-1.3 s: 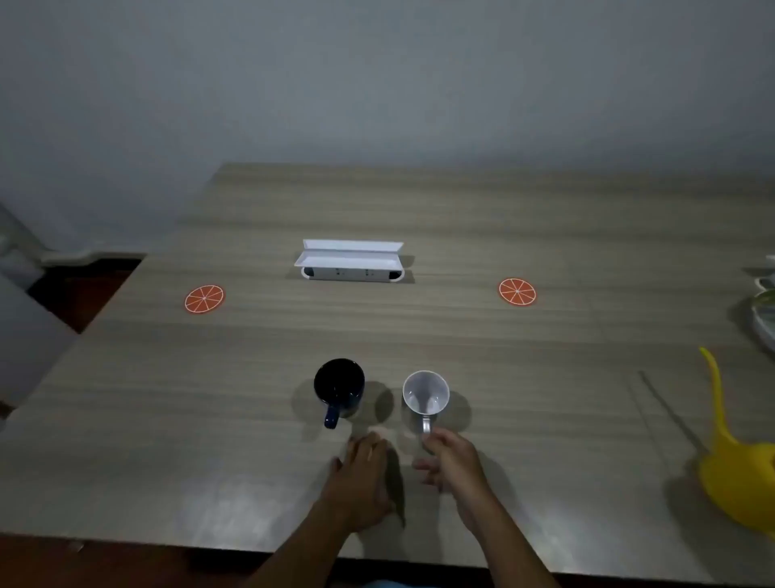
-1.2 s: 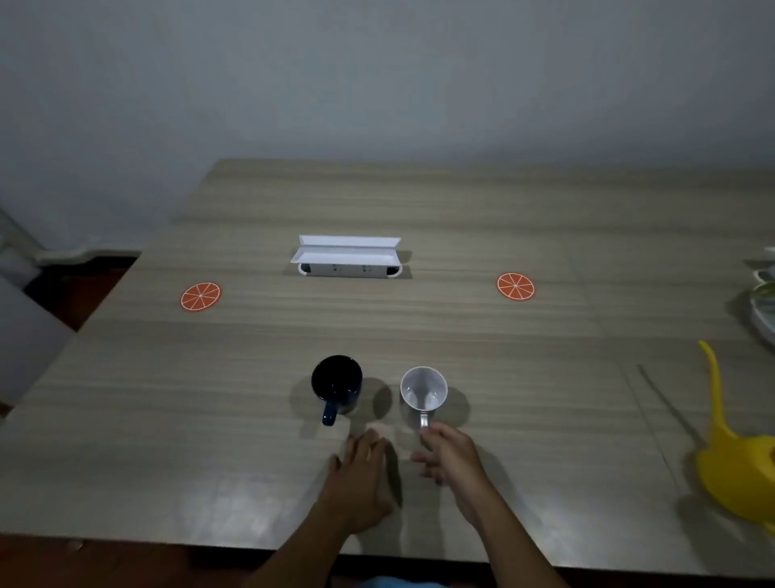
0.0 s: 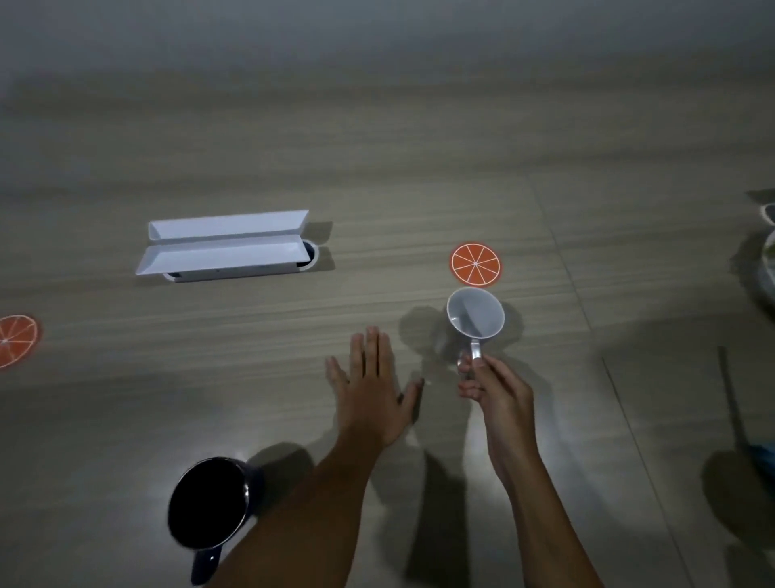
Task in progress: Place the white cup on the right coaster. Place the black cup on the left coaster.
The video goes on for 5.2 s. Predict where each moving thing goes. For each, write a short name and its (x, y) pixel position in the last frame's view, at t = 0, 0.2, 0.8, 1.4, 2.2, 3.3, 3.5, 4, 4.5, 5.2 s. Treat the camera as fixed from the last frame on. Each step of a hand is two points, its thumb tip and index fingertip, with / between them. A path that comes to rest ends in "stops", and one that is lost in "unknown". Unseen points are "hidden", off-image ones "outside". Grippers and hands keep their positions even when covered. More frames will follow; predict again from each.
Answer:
white cup: (473, 320) (486, 289) (494, 242) (488, 245) stops
black cup: (216, 504) (216, 504) (216, 504) (216, 504) (216, 504) (225, 493) (205, 491) outside outside outside
left hand: (419, 375)/(381, 333) (418, 374)/(380, 334) (417, 373)/(379, 334) (416, 376)/(379, 337) (396, 434)/(373, 388) (200, 580)/(221, 586) (153, 563)/outside outside outside outside
right hand: (472, 363)/(465, 357) (487, 322)/(477, 317) (494, 267)/(486, 266) (490, 272)/(483, 270) (434, 461)/(447, 419) outside/(325, 524) outside/(286, 529) (102, 563)/(150, 472) (112, 560)/(160, 473) (110, 561)/(160, 473)

